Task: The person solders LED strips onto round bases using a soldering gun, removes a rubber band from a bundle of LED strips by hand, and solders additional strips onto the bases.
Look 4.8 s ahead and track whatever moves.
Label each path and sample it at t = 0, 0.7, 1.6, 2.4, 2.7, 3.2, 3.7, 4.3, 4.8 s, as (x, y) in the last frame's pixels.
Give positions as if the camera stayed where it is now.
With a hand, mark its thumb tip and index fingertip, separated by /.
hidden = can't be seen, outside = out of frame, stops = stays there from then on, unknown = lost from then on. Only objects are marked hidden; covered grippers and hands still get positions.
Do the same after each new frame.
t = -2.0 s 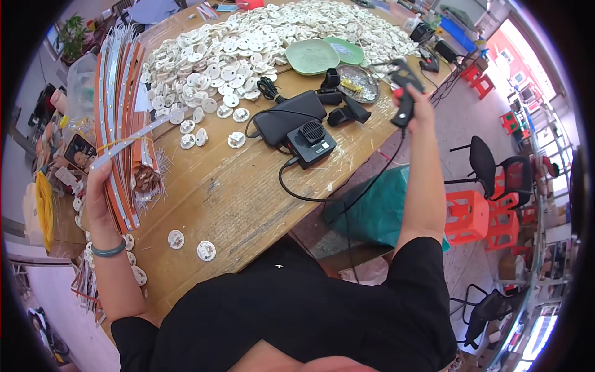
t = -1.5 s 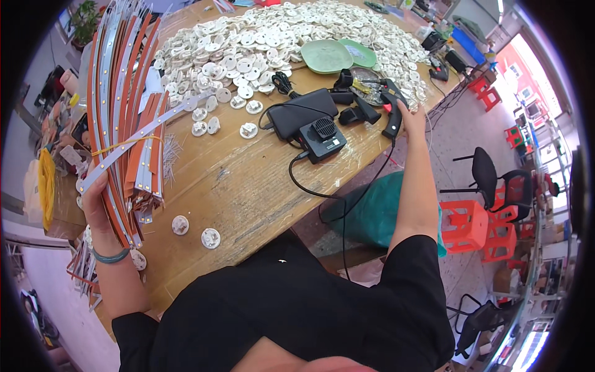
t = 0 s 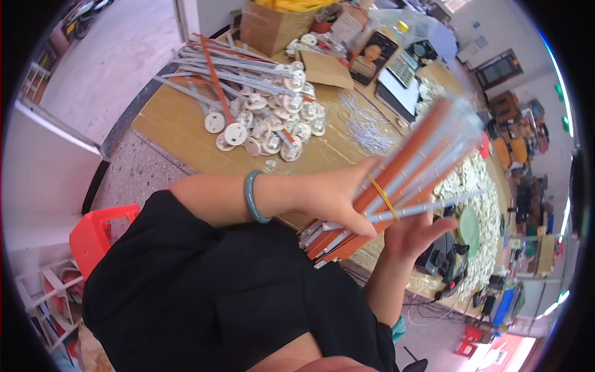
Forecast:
bundle of orange and white LED strips: (395, 186) (413, 213) (413, 223) (409, 216) (411, 220) (409, 222) (408, 218) (446, 198) (328, 163)
yellow rubber band: (384, 198) (419, 211) (418, 222) (412, 217) (412, 221) (410, 222) (406, 219) (417, 212) (317, 208)
flat brown cardboard piece: (325, 70) (325, 70) (337, 74) (331, 22) (338, 14) hidden hidden (331, 32) (331, 32)
left hand: (376, 233)/(398, 164) (266, 63)/(264, 63) (313, 89)/(329, 56) (315, 42)/(307, 26) (323, 30)/(323, 19) (364, 42)/(369, 20) (382, 26)/(379, 18) (426, 245)/(434, 213) (302, 132)/(374, 125)
right hand: (457, 222)/(426, 162) (458, 221)/(436, 176) (457, 231)/(442, 196) (452, 223)/(437, 192) (450, 229)/(437, 197) (447, 231)/(436, 200) (445, 228)/(432, 198) (473, 211)/(466, 178) (331, 179)/(358, 132)

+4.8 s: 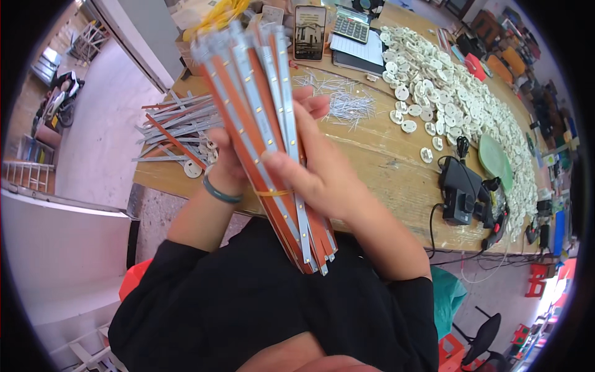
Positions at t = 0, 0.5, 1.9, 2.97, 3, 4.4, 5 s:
bundle of orange and white LED strips: (265, 149) (286, 168) (259, 149) (271, 135) (271, 135) (277, 110) (287, 114)
yellow rubber band: (272, 193) (294, 195) (323, 221) (329, 218) (329, 216) (348, 186) (279, 193)
left hand: (211, 136)/(306, 92) (233, 132)/(312, 107) (219, 126)/(265, 91) (219, 119)/(275, 84) (219, 119)/(274, 84) (214, 79)/(261, 58) (234, 76)/(277, 65)
right hand: (269, 162)/(293, 107) (330, 207)/(320, 188) (334, 233)/(356, 222) (321, 204)/(363, 206) (321, 202)/(364, 203) (325, 183)/(370, 173) (337, 188)/(342, 145)

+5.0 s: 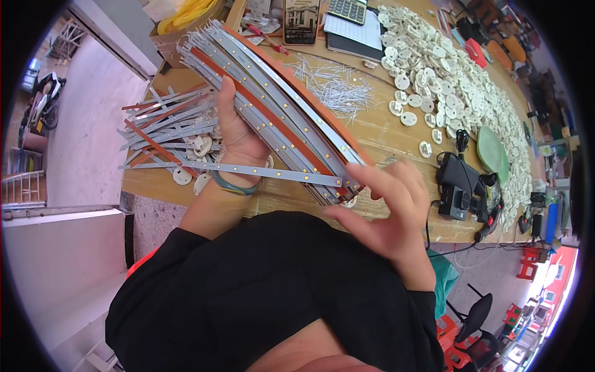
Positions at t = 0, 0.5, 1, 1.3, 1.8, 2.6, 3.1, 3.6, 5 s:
bundle of orange and white LED strips: (281, 116) (282, 111) (283, 98) (285, 97) (287, 111) (289, 117) (289, 117) (288, 119) (266, 113)
yellow rubber band: (276, 207) (214, 217) (214, 217) (214, 217) (214, 217) (214, 217) (214, 217) (214, 217) hidden
left hand: (218, 77)/(268, 59) (232, 75)/(277, 57) (243, 79)/(281, 60) (247, 79)/(284, 61) (245, 78)/(289, 62) (239, 85)/(297, 64) (244, 89)/(301, 69) (248, 87)/(291, 72) (194, 82)/(241, 51)
right hand: (339, 210)/(347, 171) (346, 220)/(359, 195) (290, 217)/(296, 191) (291, 194)/(293, 183) (338, 121)/(331, 88) (321, 116)/(322, 82) (330, 115)/(322, 79) (327, 111)/(311, 72) (462, 97)/(469, 87)

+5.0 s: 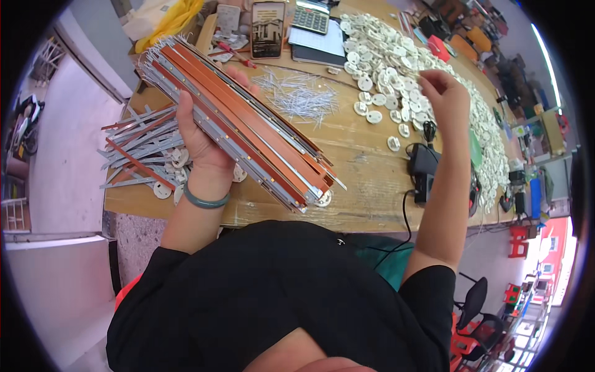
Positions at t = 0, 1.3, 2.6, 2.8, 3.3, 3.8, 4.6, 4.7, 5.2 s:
bundle of orange and white LED strips: (237, 121) (391, 39) (433, 111) (428, 105) (386, 114) (377, 120) (385, 120) (387, 120) (401, 118)
left hand: (172, 95)/(212, 66) (405, 87)/(378, 2) (411, 145)/(417, 82) (423, 142)/(414, 83) (415, 110)/(383, 90) (411, 107)/(386, 94) (406, 95)/(382, 78) (381, 73)/(366, 58) (281, 129)/(269, 124)
right hand: (419, 86)/(425, 76) (363, 117)/(365, 90) (352, 131)/(363, 98) (384, 132)/(379, 100) (382, 123)/(369, 101) (387, 124)/(370, 103) (401, 122)/(383, 96) (405, 122)/(386, 92) (422, 119)/(406, 94)

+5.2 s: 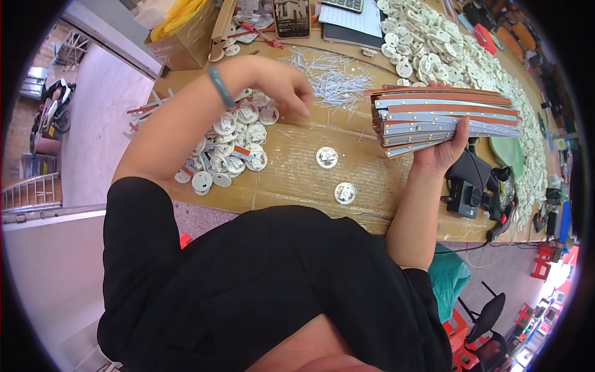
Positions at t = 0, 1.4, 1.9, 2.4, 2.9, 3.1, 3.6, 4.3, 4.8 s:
bundle of orange and white LED strips: (442, 116) (447, 116) (443, 119) (422, 86) (359, 24) (338, 42) (290, 55) (352, 84) (379, 34)
left hand: (307, 116)/(295, 109) (296, 92)/(297, 70) (289, 83)/(279, 76) (290, 74)/(296, 59) (298, 55)/outside (276, 57)/(308, 7) (238, 68)/(273, 27) (280, 84)/(327, 48) (328, 51)/(360, 20)
right hand: (465, 121)/(450, 88) (471, 122)/(459, 93) (466, 118)/(449, 88) (403, 87)/(393, 59) (313, 26)/(332, 9) (281, 48)/(301, 26) (239, 73)/(246, 63) (283, 103)/(298, 84) (340, 51)/(345, 39)

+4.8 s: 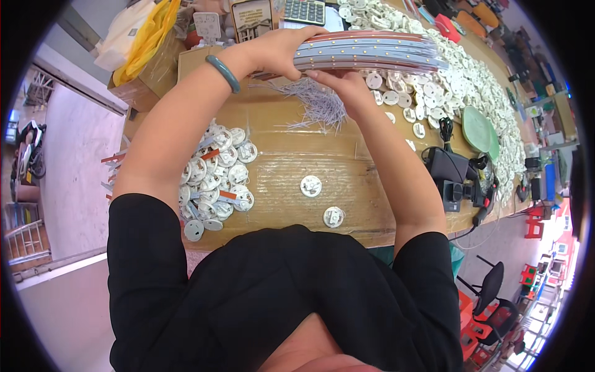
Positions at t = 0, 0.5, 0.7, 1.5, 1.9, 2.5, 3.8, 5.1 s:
black soldering gun with red trigger: (489, 200) (489, 200) (489, 200) (489, 200) (489, 200) (489, 200) (489, 200) (414, 209)
bundle of orange and white LED strips: (349, 52) (345, 61) (348, 63) (322, 73) (323, 95) (320, 82) (322, 94) (322, 94)
left hand: (298, 75)/(327, 38) (290, 80)/(322, 48) (293, 78)/(327, 48) (300, 95)/(326, 51) (333, 73)/(337, 62) (290, 100)/(328, 76) (316, 64)/(328, 60) (307, 207)/(313, 198)
right hand: (310, 76)/(313, 59) (305, 87)/(306, 74) (311, 79)/(311, 71) (368, 112)/(357, 106) (444, 203)/(442, 189) (346, 177)/(349, 156) (470, 213)/(473, 208) (404, 213)/(400, 197)

